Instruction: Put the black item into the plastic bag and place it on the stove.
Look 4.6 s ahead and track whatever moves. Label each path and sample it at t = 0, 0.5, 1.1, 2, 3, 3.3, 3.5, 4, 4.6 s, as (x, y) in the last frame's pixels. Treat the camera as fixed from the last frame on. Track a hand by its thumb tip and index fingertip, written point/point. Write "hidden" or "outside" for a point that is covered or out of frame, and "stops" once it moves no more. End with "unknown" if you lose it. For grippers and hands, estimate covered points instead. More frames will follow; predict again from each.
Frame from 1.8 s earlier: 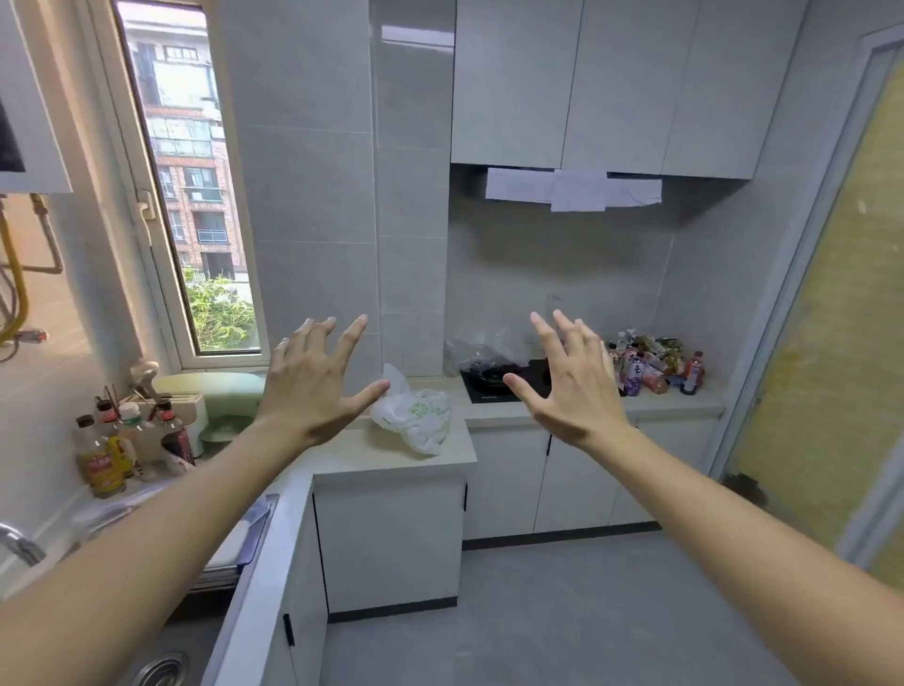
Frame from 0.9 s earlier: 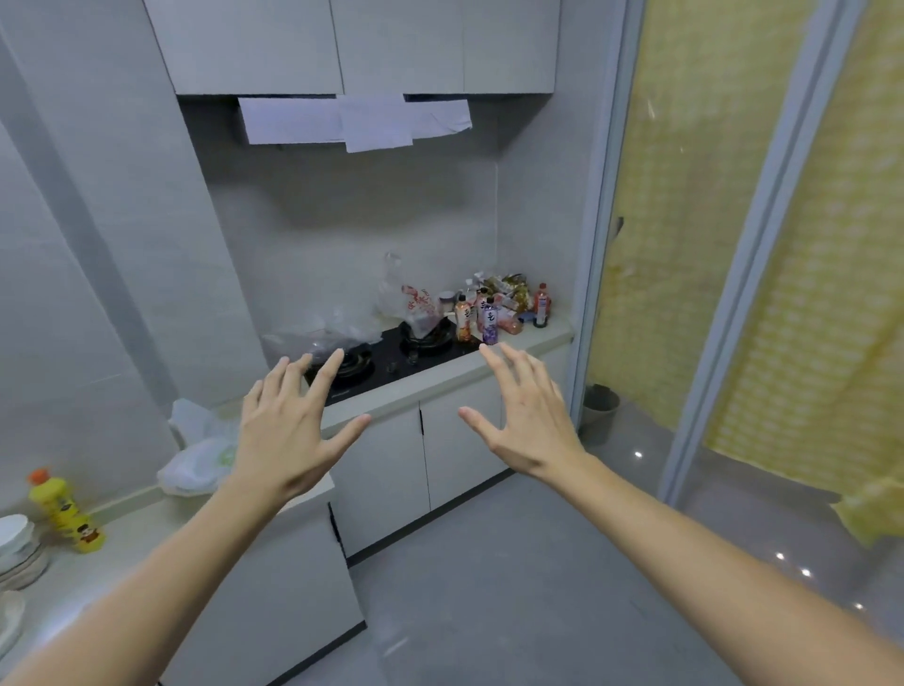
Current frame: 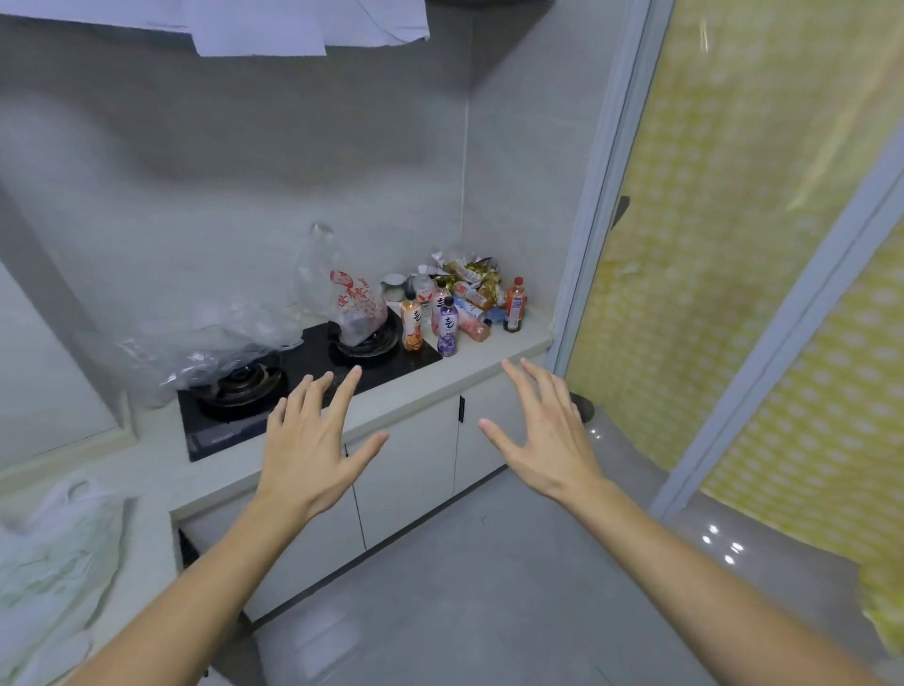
clear plastic bag with red print: (350, 300) (350, 300) (350, 300) (348, 297) (338, 309) (322, 320) (323, 331) (320, 362) (338, 380)
left hand: (382, 426)/(353, 369) (376, 326)/(352, 296) (343, 280)/(315, 268) (311, 261)/(299, 251) (293, 270)/(287, 283) (282, 273)/(278, 277) (289, 296)/(282, 302) (276, 350)/(269, 347) (306, 351)/(303, 348)
right hand: (484, 416)/(509, 359) (443, 322)/(458, 289) (392, 272)/(394, 249) (336, 249)/(329, 239) (338, 244)/(342, 247) (349, 242)/(361, 246) (356, 266)/(371, 266) (356, 323)/(346, 320) (352, 355)/(343, 348)

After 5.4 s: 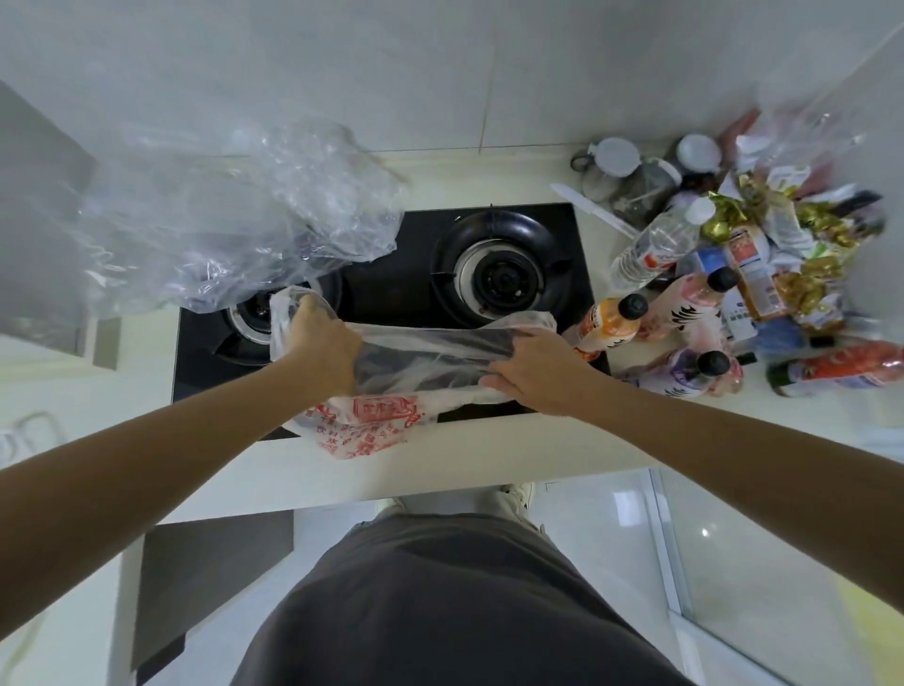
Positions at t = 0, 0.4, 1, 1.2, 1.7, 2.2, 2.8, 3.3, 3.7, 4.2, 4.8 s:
clear plastic bag with red print: (417, 379) (407, 375) (400, 420) (405, 455) (409, 403) (410, 402) (394, 390) (411, 423) (413, 433) (409, 426) (407, 426)
left hand: (374, 377)/(335, 354) (350, 426)/(349, 333) (307, 459)/(301, 425) (312, 483)/(287, 476) (343, 449)/(311, 383) (342, 447)/(380, 422) (294, 392)/(309, 383) (353, 483)/(362, 397) (329, 468)/(346, 451) (345, 468)/(322, 455) (367, 490)/(325, 431)
right hand: (483, 381)/(506, 376) (487, 419)/(465, 345) (533, 386)/(510, 389) (537, 413)/(493, 421) (505, 424)/(513, 344) (476, 444)/(445, 412) (536, 391)/(488, 381) (498, 455)/(462, 374) (506, 437)/(469, 411) (493, 427)/(469, 386) (494, 442)/(489, 385)

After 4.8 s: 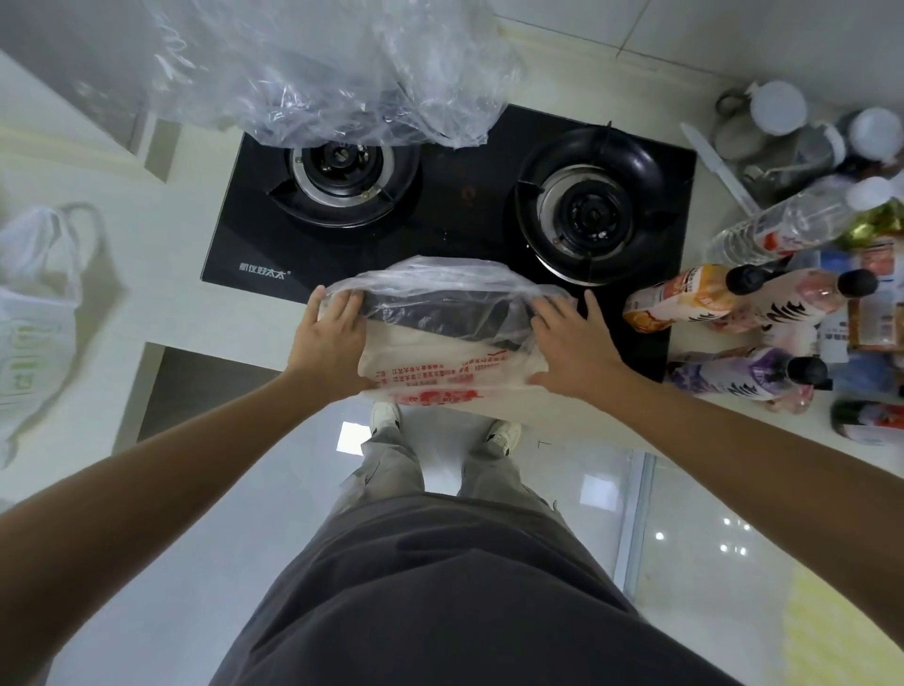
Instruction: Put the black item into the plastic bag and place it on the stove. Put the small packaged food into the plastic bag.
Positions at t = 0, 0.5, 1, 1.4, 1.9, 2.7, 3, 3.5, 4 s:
clear plastic bag with red print: (445, 332) (416, 330) (332, 306) (263, 275) (268, 288) (236, 265) (245, 259) stops
left hand: (384, 382)/(359, 312) (357, 392)/(325, 316) (233, 367)/(204, 295) (143, 314)/(137, 252) (163, 316)/(153, 262) (130, 286)/(128, 226) (149, 276)/(153, 209) (362, 352)/(377, 265) (690, 525)/(717, 440)
right hand: (525, 380)/(538, 322) (505, 359)/(518, 328) (412, 337)/(450, 327) (321, 316)/(326, 287) (305, 340)/(314, 270) (250, 305)/(269, 249) (239, 294)/(269, 231) (409, 366)/(455, 306) (713, 537)/(773, 487)

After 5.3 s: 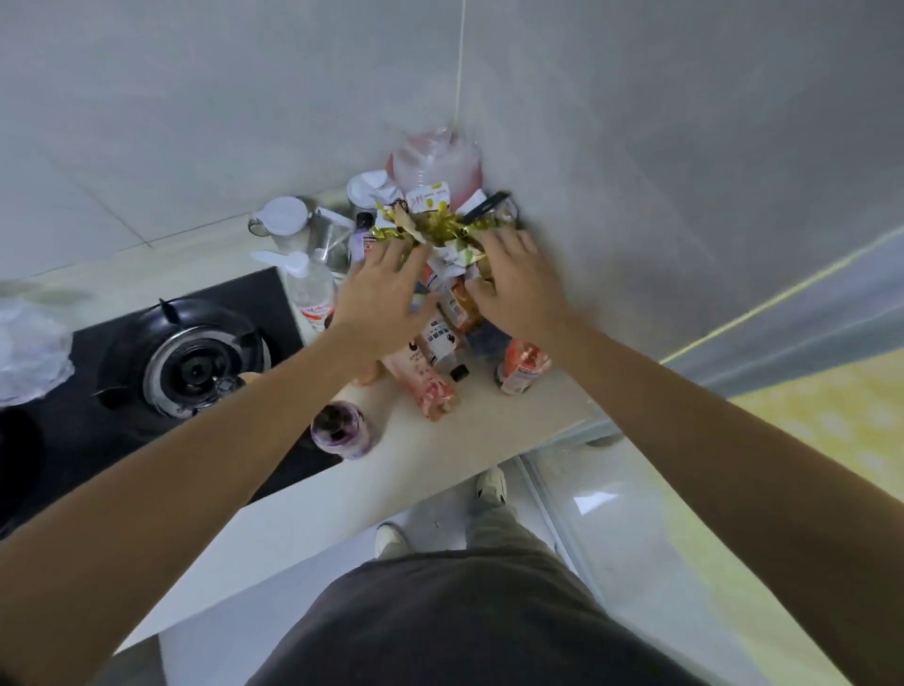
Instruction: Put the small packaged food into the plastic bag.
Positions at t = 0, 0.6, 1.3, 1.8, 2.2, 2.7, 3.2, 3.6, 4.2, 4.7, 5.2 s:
pale yellow snack pouch with barcode: (449, 260) (449, 260) (428, 230) (340, 288) (149, 434) outside outside outside outside outside outside
black stick packet: (484, 206) (482, 196) (479, 182) (435, 261) (272, 362) outside outside outside outside outside outside
left hand: (435, 293)/(424, 250) (447, 271)/(440, 246) (394, 223)/(392, 220) (311, 263)/(299, 295) (56, 458)/(90, 460) outside outside outside outside outside (65, 648)/(53, 566)
right hand: (473, 276)/(482, 238) (490, 224)/(473, 211) (484, 202)/(483, 205) (422, 247)/(434, 280) (231, 372)/(271, 391) outside outside outside outside outside (193, 639)/(216, 561)

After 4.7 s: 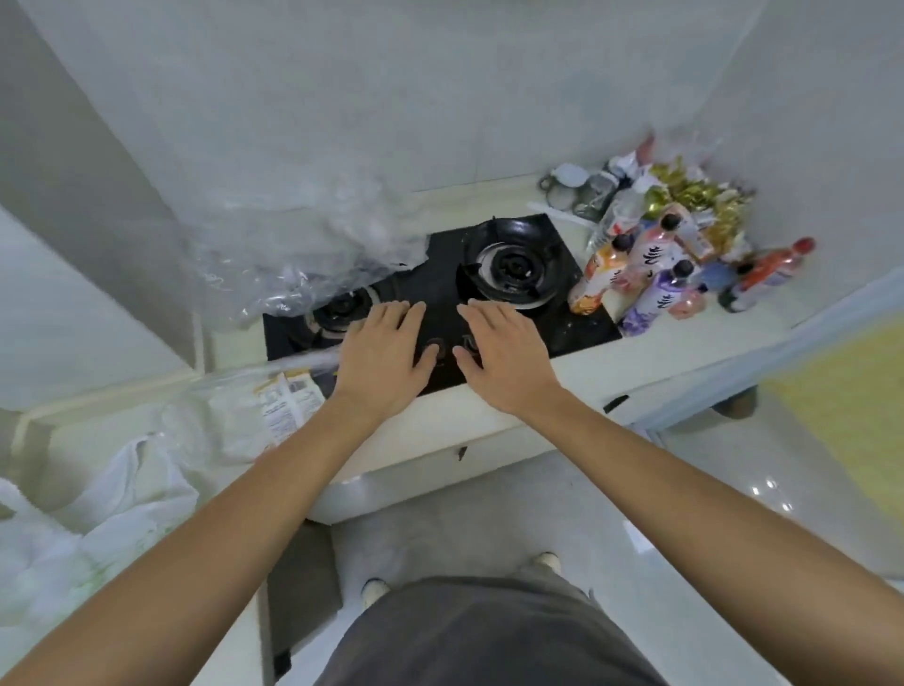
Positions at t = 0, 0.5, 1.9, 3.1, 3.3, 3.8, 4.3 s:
crumpled gold foil snack packet: hidden hidden hidden (696, 181) (697, 173) (647, 202) (474, 396)
small white and yellow snack packet: hidden hidden hidden (812, 120) (818, 120) (825, 147) (627, 322)
left hand: (433, 346)/(416, 308) (663, 304)/(644, 268) (722, 190)/(720, 172) (710, 186)/(713, 160) (712, 181)/(711, 153) (692, 208)/(687, 182) (549, 408)/(529, 389)
right hand: (458, 345)/(467, 305) (721, 315)/(726, 280) (733, 211)/(729, 193) (778, 170)/(765, 168) (782, 165)/(769, 156) (745, 182)/(735, 175) (581, 326)/(569, 326)

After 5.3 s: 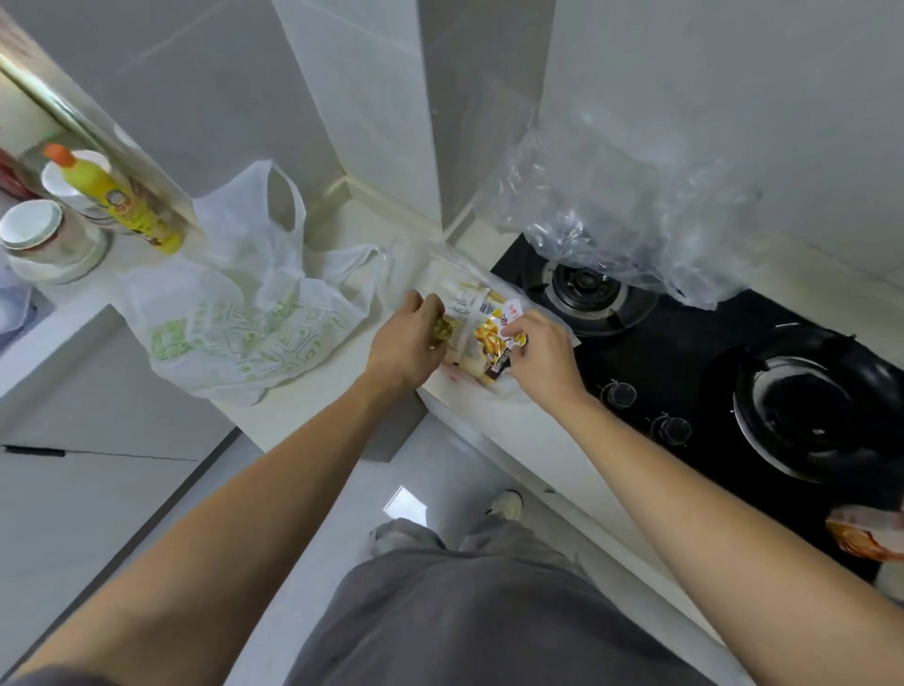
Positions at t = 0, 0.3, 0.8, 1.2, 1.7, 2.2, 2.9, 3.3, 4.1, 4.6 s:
crumpled gold foil snack packet: (442, 330) (454, 311) (413, 311) (413, 311) (413, 311) hidden hidden hidden hidden hidden
small white and yellow snack packet: (499, 331) (490, 323) (470, 313) (502, 351) (555, 415) hidden hidden hidden hidden hidden
left hand: (440, 346)/(434, 321) (442, 319)/(443, 297) (465, 302)/(467, 282) (578, 341)/(588, 316) outside outside outside outside outside outside
right hand: (523, 352)/(505, 336) (518, 351)/(500, 335) (510, 343)/(512, 323) (623, 395)/(643, 376) outside outside outside outside outside outside

